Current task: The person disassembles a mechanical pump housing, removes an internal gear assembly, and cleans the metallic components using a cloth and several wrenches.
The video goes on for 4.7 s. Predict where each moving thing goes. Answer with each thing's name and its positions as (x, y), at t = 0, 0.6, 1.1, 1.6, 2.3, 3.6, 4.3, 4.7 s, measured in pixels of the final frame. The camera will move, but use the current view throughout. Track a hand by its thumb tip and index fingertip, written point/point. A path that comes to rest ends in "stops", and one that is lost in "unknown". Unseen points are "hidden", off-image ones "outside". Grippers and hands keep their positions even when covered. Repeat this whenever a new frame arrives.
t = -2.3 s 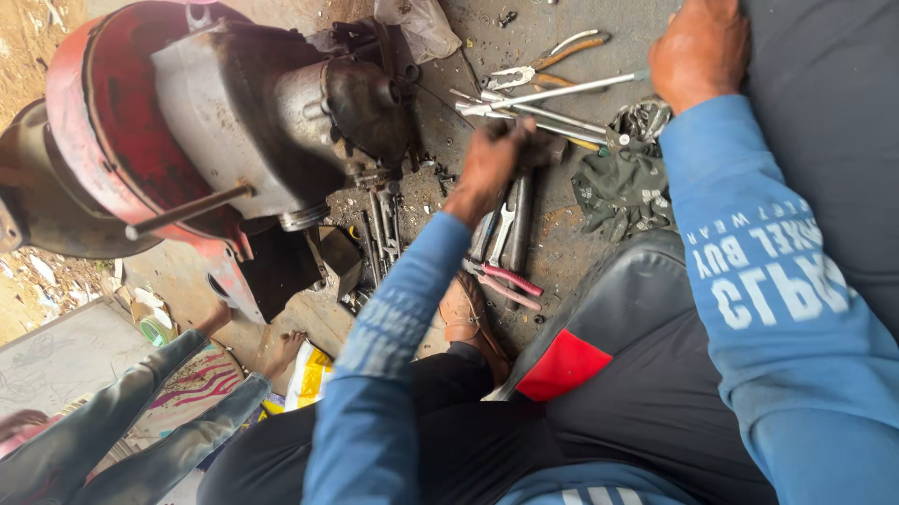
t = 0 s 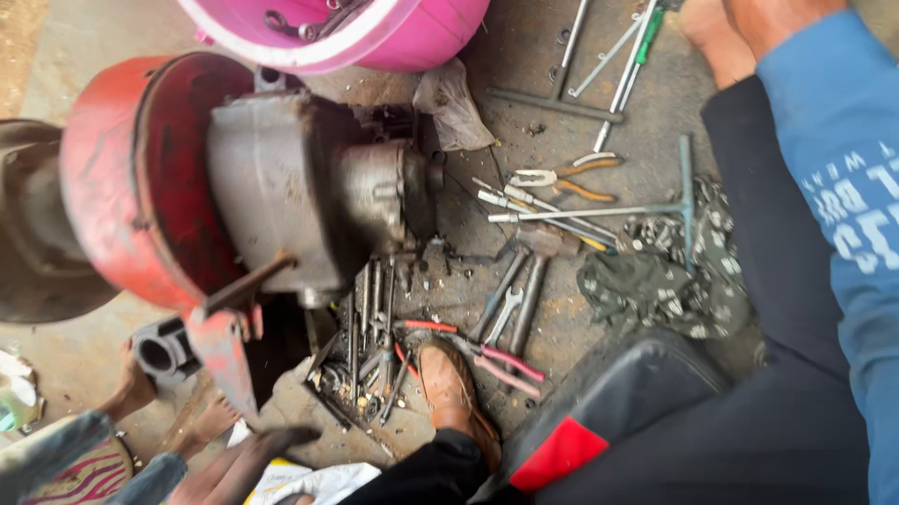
silver offset ring wrench: hidden (530, 190) (456, 197) (455, 203) (457, 206) (466, 216) (445, 200) (450, 203)
left hand: (312, 486)/(305, 426) (274, 440)/(166, 385) (301, 319)/(228, 242) (297, 307)/(200, 221) (289, 304)/(190, 228) (303, 303)/(213, 229) (301, 314)/(214, 247) (300, 314)/(211, 248)
right hand: (683, 16)/(680, 3) (531, 219)/(540, 198) (460, 231)/(460, 221) (457, 252)/(468, 208) (468, 246)/(473, 225) (461, 243)/(457, 225) (450, 234)/(448, 204) (445, 238)/(454, 195)

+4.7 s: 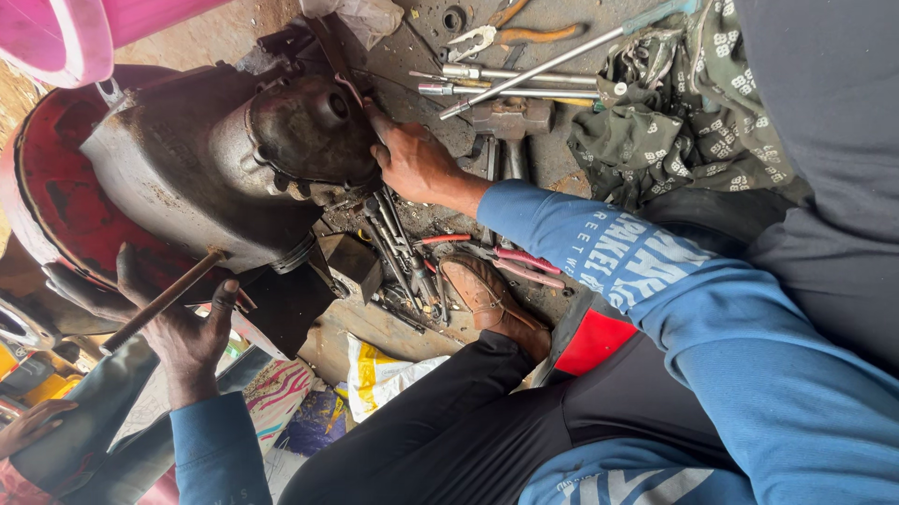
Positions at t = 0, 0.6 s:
right hand: (375, 151)/(368, 96) (417, 139)/(382, 91)

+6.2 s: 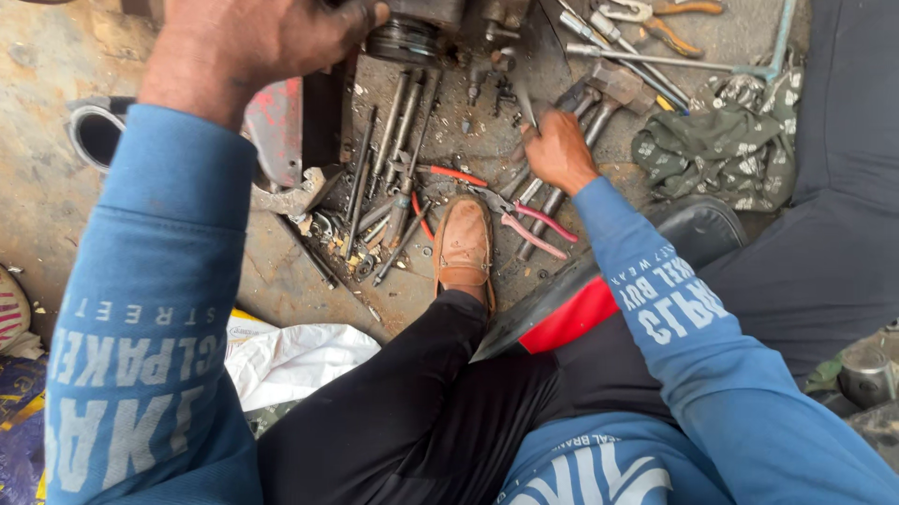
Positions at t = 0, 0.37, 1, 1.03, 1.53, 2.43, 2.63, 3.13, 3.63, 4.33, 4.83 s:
silver offset ring wrench: (528, 111) (545, 87) (542, 70) (541, 69) (515, 97) (537, 135) stops
right hand: (528, 124)/(528, 112) (550, 112)/(549, 95) (549, 81)/(547, 90) (550, 77)/(547, 89) (513, 160)/(531, 115) (527, 39)/(523, 44) (521, 38)/(511, 41) (518, 37)/(512, 35) (528, 53)/(529, 57) (526, 44)/(525, 43) (529, 116)/(561, 80)

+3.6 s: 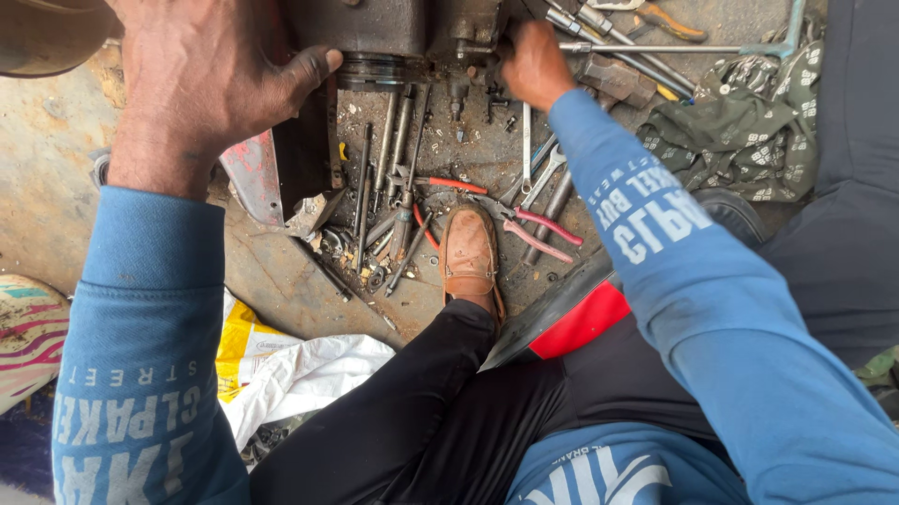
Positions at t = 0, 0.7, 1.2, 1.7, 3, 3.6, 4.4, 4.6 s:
silver offset ring wrench: (527, 135) (527, 135) (527, 135) (529, 102) (513, 86) stops
left hand: (311, 67)/(264, 19) (322, 62)/(267, 38) unknown
right hand: (512, 52)/(515, 56) (507, 45)/(505, 45) (518, 118)/(548, 77) (524, 114)/(523, 103) (518, 118)/(526, 89) (513, 103)/(520, 101) (515, 125)/(530, 102) (516, 120)/(527, 101)

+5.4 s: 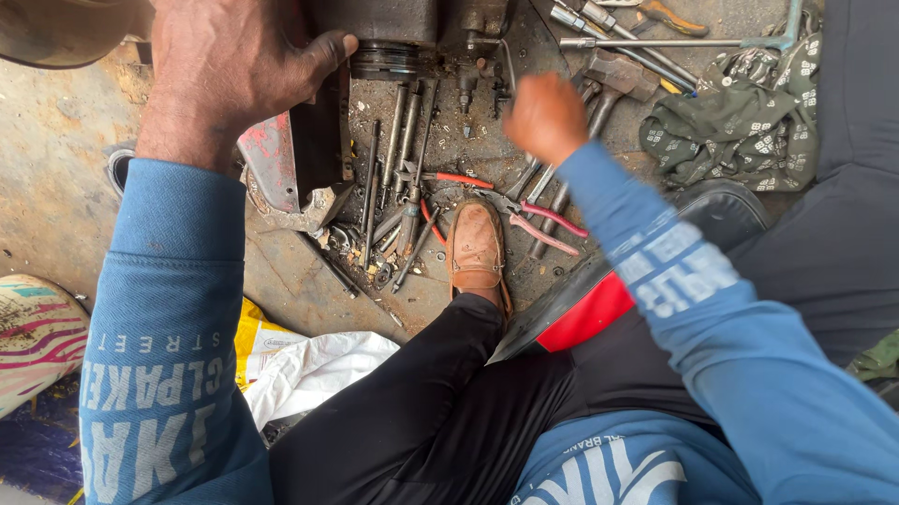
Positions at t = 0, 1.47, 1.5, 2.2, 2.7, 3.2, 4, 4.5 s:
silver offset ring wrench: (511, 76) (511, 82) (510, 80) (520, 79) (517, 78) (532, 67) (514, 59) (524, 66)
right hand: (514, 108)/(527, 109) (514, 122)/(522, 123) (514, 121)/(522, 120) (520, 103)/(534, 101) (528, 114)/(538, 115) (528, 94)/(541, 91) (527, 89)/(537, 92) (521, 116)/(534, 97)

